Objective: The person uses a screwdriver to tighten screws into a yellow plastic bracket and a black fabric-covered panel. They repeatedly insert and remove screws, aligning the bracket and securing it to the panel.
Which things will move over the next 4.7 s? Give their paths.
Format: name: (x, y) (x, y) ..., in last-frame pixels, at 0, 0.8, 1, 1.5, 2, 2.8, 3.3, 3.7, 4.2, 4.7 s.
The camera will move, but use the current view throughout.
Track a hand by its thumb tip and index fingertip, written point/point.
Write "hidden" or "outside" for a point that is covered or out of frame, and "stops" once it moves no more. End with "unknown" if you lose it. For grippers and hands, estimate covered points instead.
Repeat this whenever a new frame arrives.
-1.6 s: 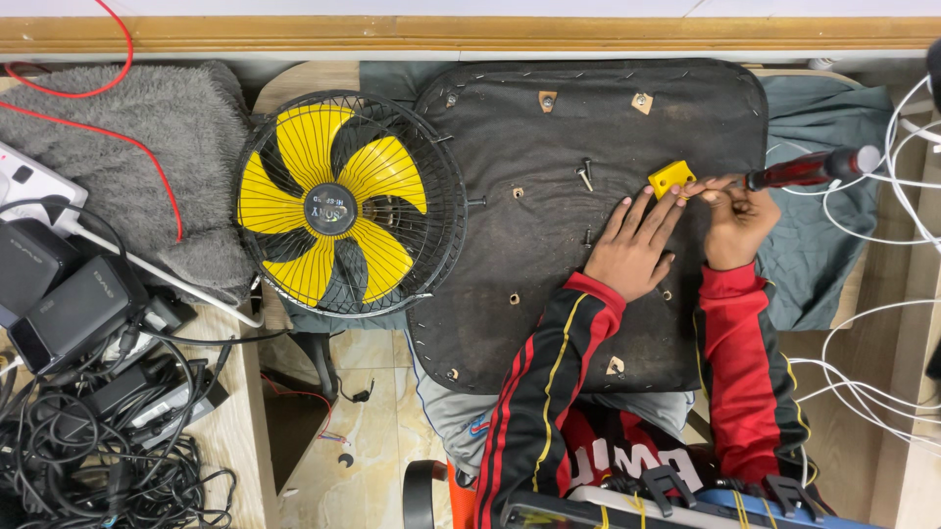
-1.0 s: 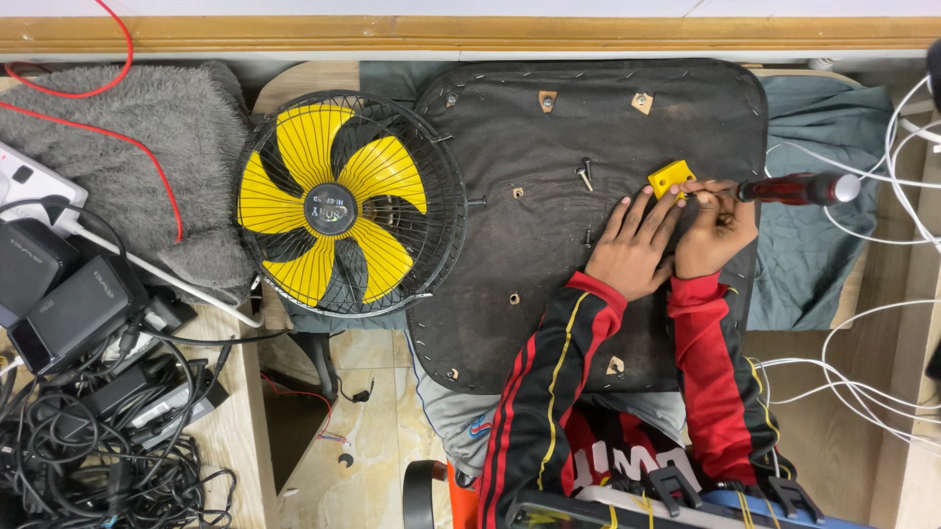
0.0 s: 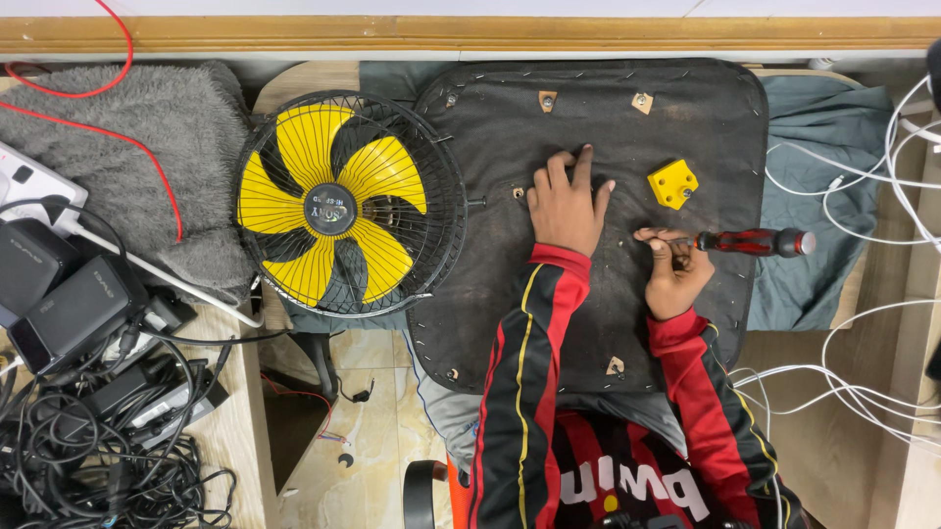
red and black screwdriver: (732, 241) (736, 246) (737, 243) (737, 241) (737, 241) (672, 193) (647, 191) (630, 200) (631, 188) (631, 188)
left hand: (607, 186)/(586, 151) (524, 187)/(521, 179) (519, 185)/(517, 177) (519, 196)/(522, 167) (521, 195)/(527, 178) (522, 232)/(539, 211) (505, 240)/(513, 227) (509, 238)/(512, 227) (510, 237)/(515, 213) (530, 237)/(512, 194)
right hand: (656, 237)/(663, 236) (659, 237)/(664, 235) (660, 237)/(665, 235) (659, 238)/(666, 234) (659, 237)/(665, 233) (664, 232)/(661, 228) (660, 230)/(662, 223) (642, 253)/(635, 245) (621, 248)/(622, 229) (578, 201)/(593, 172)

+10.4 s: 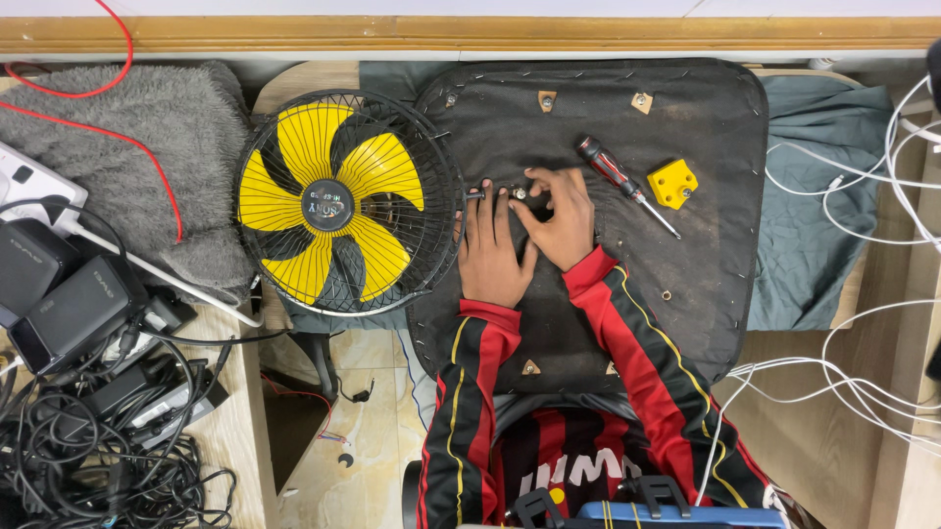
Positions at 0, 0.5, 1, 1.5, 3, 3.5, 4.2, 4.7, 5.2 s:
left hand: (534, 236)/(500, 190) (533, 236)/(500, 190) (533, 236)/(500, 190) (533, 236)/(500, 189) (543, 248)/(504, 190) (541, 241)/(502, 189) (550, 247)/(505, 190) stops
right hand: (519, 201)/(527, 171) (523, 202)/(524, 168) (519, 202)/(528, 170) (523, 200)/(525, 170) (555, 203)/(537, 171) stops

